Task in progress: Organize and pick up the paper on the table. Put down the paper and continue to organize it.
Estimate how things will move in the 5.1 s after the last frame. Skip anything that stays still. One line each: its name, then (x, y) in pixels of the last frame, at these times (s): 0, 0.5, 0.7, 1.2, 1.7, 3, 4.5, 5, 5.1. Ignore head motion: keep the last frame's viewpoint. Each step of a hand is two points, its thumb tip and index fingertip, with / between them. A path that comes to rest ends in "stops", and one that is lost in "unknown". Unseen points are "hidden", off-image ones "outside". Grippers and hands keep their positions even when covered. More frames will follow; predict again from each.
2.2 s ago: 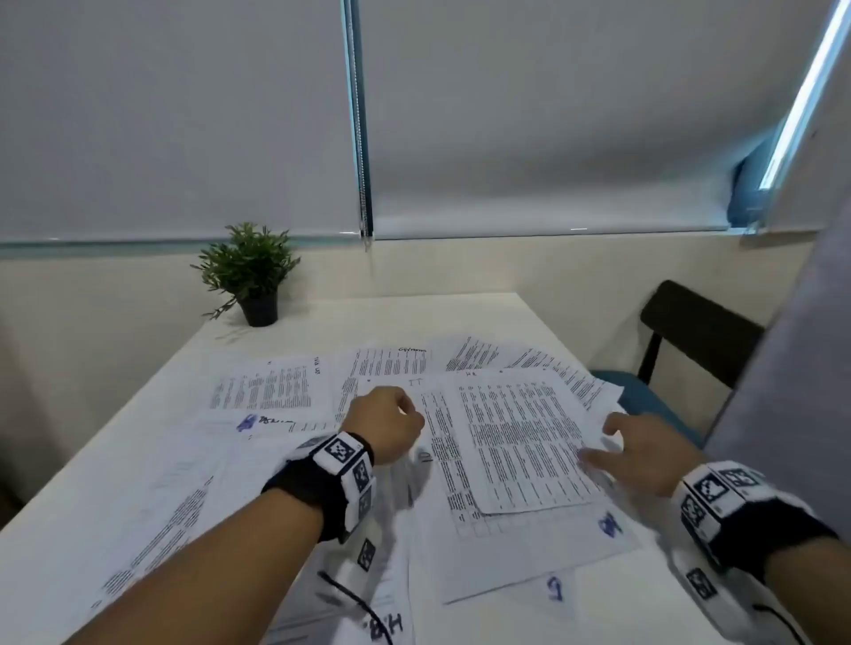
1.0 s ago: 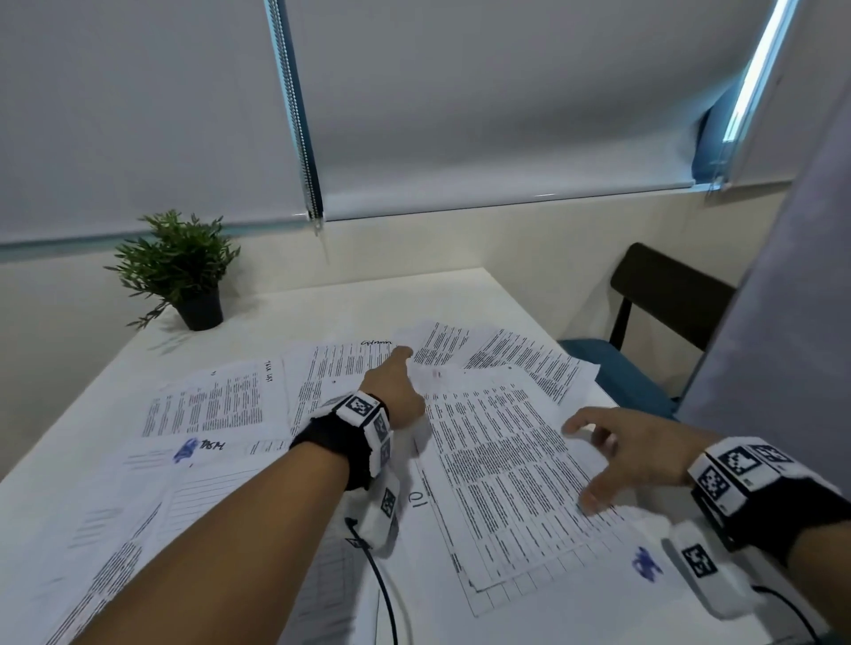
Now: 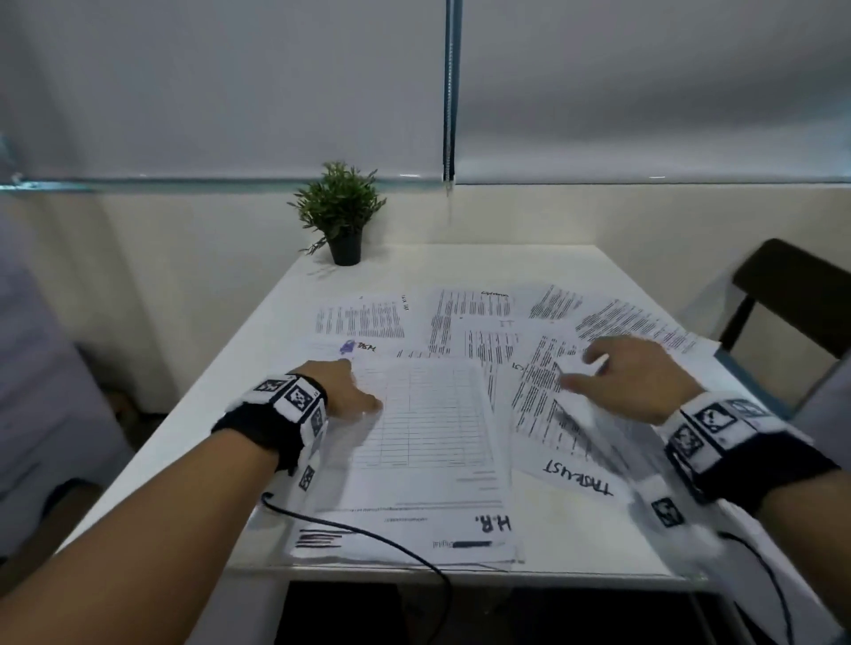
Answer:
form sheets marked H.R.: (415, 452) (422, 430) (479, 359) (729, 441) (690, 442) (690, 442) (690, 442) hidden hidden
printed sheets with blue scribble: (284, 418) (284, 418) (284, 418) (284, 418) (284, 418) (363, 426) (665, 441) (659, 421) (659, 421)
left hand: (379, 400)/(347, 374) (384, 392)/(351, 337) (410, 336)/(356, 291) (635, 454)/(640, 455) (431, 360)/(417, 366) (346, 414)/(312, 361) (523, 371)/(512, 350) (338, 378)/(281, 343) (337, 379)/(286, 342)
right hand: (556, 379)/(582, 372) (458, 388)/(471, 371) (522, 320)/(514, 301) (769, 392)/(770, 369) (570, 361)/(584, 347) (410, 427)/(431, 393) (696, 381)/(716, 352) (384, 393)/(416, 388) (379, 392)/(414, 380)

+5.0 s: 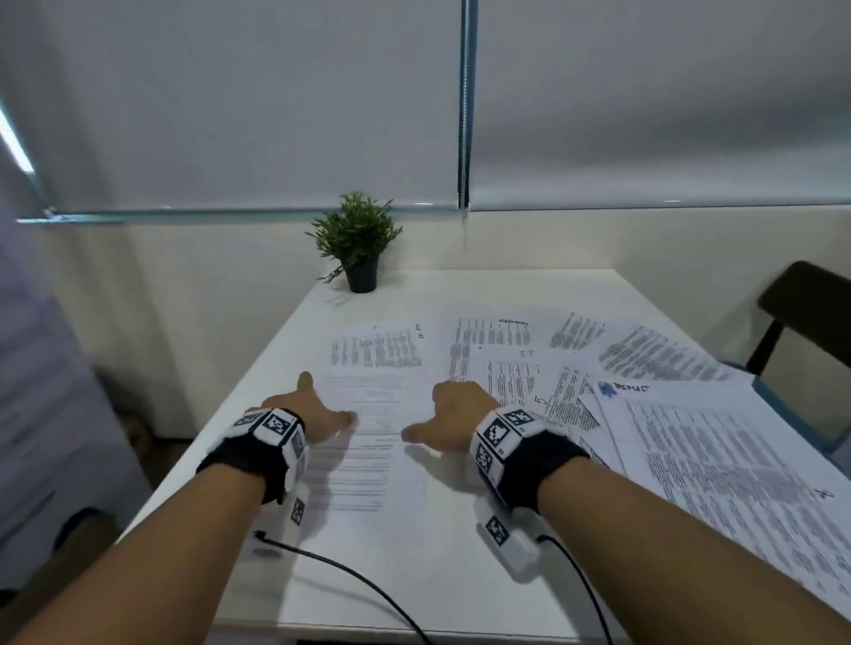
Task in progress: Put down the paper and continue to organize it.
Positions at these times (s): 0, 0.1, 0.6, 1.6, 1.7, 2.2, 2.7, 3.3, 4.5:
sheets with paragraph text: (366, 446) (360, 443) (363, 430) (552, 331) (592, 321) (671, 361) (710, 464) (706, 418) (706, 418)
printed sheets marked Admin: (376, 348) (376, 348) (376, 348) (376, 348) (376, 348) (376, 348) (376, 348) (417, 360) (421, 227)
left hand: (356, 412)/(298, 375) (355, 414)/(303, 374) (348, 417)/(309, 376) (475, 320)/(477, 300) (514, 313)/(518, 299) (608, 324)/(590, 323) (549, 404)/(539, 414) (428, 378)/(393, 368) (392, 210)/(404, 173)
right hand: (405, 431)/(437, 424) (399, 430)/(434, 415) (412, 422)/(426, 403) (617, 344)/(604, 334) (662, 362)/(664, 350) (753, 411)/(730, 405) (796, 455)/(831, 452) (450, 398)/(467, 383) (457, 295)/(495, 274)

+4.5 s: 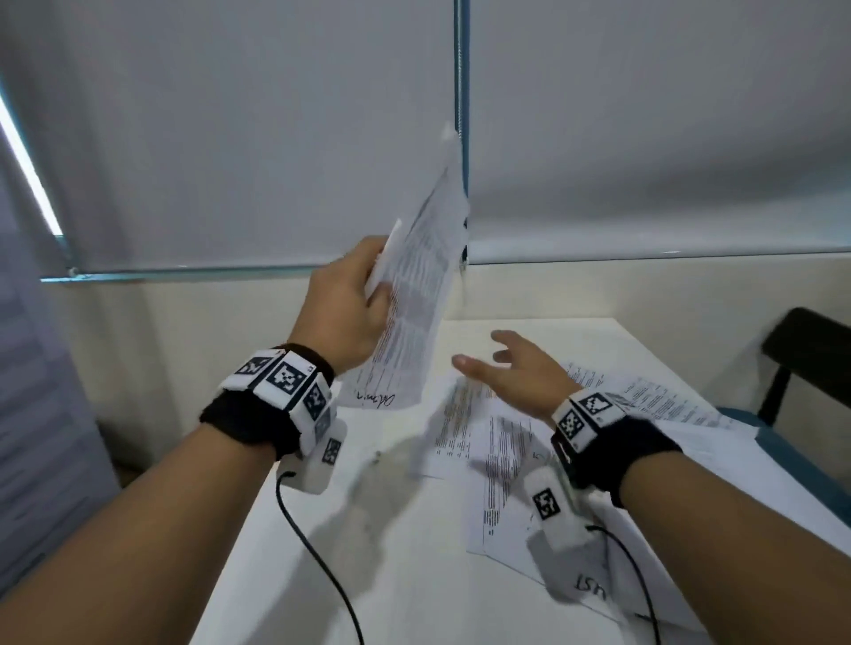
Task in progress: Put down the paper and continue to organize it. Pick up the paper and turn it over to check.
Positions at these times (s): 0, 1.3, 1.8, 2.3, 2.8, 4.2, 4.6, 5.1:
stack of printed papers with IT top sheet: (503, 465) (503, 465) (502, 464) (467, 464) (524, 316) (723, 568) (636, 532) (624, 465)
printed sheets marked Admin: (412, 293) (730, 574) (765, 526) (765, 526) (765, 526) hidden hidden hidden
left hand: (385, 278)/(396, 244) (483, 448)/(465, 447) (495, 443)/(435, 401) (420, 416)/(391, 349) (479, 290)/(474, 253) (596, 474)/(554, 448) (581, 467)/(545, 431) (558, 394)/(555, 333)
right hand: (448, 356)/(488, 332) (654, 466)/(681, 440) (518, 464)/(540, 454) (514, 461)/(530, 436) (558, 356)/(601, 316) (763, 515)/(795, 530) (675, 501)/(694, 484) (677, 458)/(716, 436)

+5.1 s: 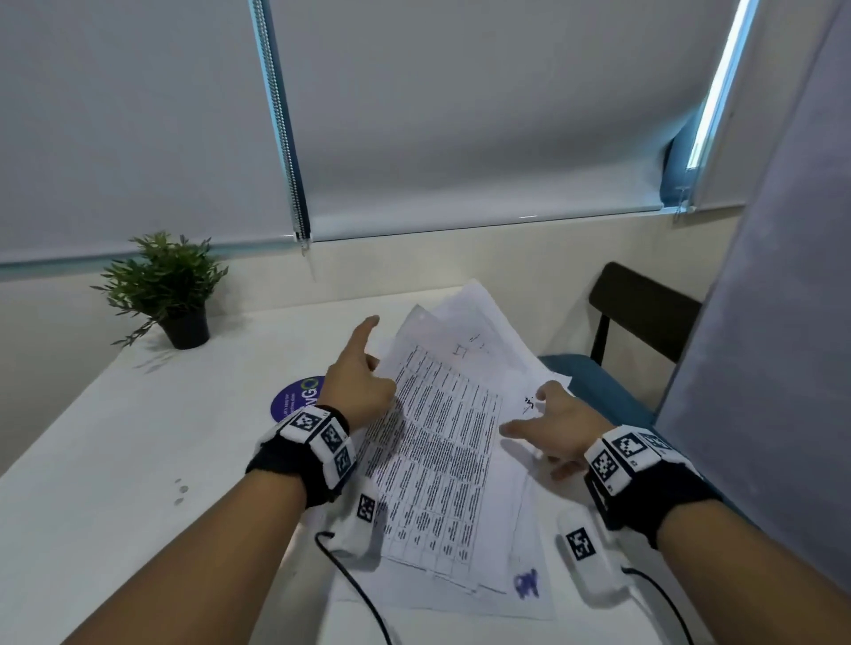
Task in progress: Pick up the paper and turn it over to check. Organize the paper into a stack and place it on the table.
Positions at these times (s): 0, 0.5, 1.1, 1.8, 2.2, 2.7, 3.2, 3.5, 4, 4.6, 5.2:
stack of printed papers with IT top sheet: (439, 452) (446, 459) (449, 475) (384, 450) (366, 339) (372, 381) (386, 432) (369, 344) (378, 425) (376, 407) (379, 393)
left hand: (385, 383)/(379, 316) (424, 388)/(384, 376) (424, 418)/(387, 353) (318, 409)/(316, 344) (288, 311)/(268, 281) (301, 354)/(256, 322) (300, 365)/(295, 336) (312, 332)/(265, 284) (297, 418)/(294, 363) (306, 364)/(273, 326) (302, 364)/(295, 339)
right hand: (497, 428)/(534, 396) (497, 404)/(524, 395) (485, 450)/(506, 411) (439, 441)/(503, 387) (435, 305)/(438, 328) (428, 366)/(433, 357) (429, 381)/(451, 375) (430, 306)/(436, 306) (423, 397)/(429, 369) (424, 378)/(441, 343) (434, 369)/(458, 338)

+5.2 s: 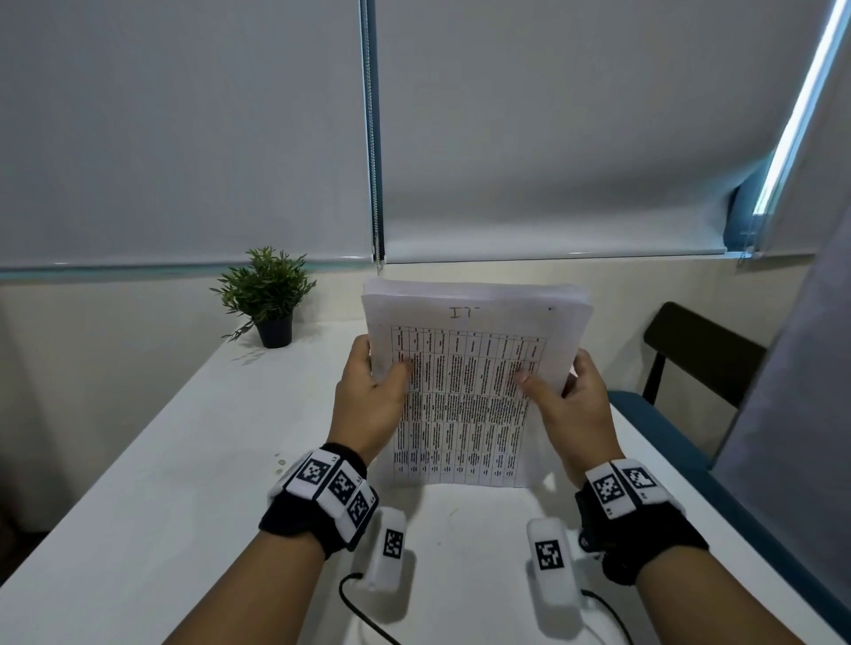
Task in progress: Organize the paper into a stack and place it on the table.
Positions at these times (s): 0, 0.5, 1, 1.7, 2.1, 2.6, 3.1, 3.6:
stack of printed papers with IT top sheet: (465, 392) (463, 347) (462, 389) (452, 391) (445, 398) (428, 462) (419, 464) (420, 470)
left hand: (405, 361)/(403, 340) (398, 330)/(389, 311) (395, 359)/(389, 339) (386, 406)/(384, 382) (391, 439)/(387, 406) (364, 468)/(367, 466) (359, 461)/(356, 433) (417, 483)/(411, 441)
right hand: (514, 376)/(536, 352) (522, 336)/(524, 323) (514, 367)/(527, 351) (509, 403)/(507, 372) (507, 436)/(504, 417) (491, 465)/(503, 458) (469, 455)/(488, 432) (445, 476)/(425, 449)

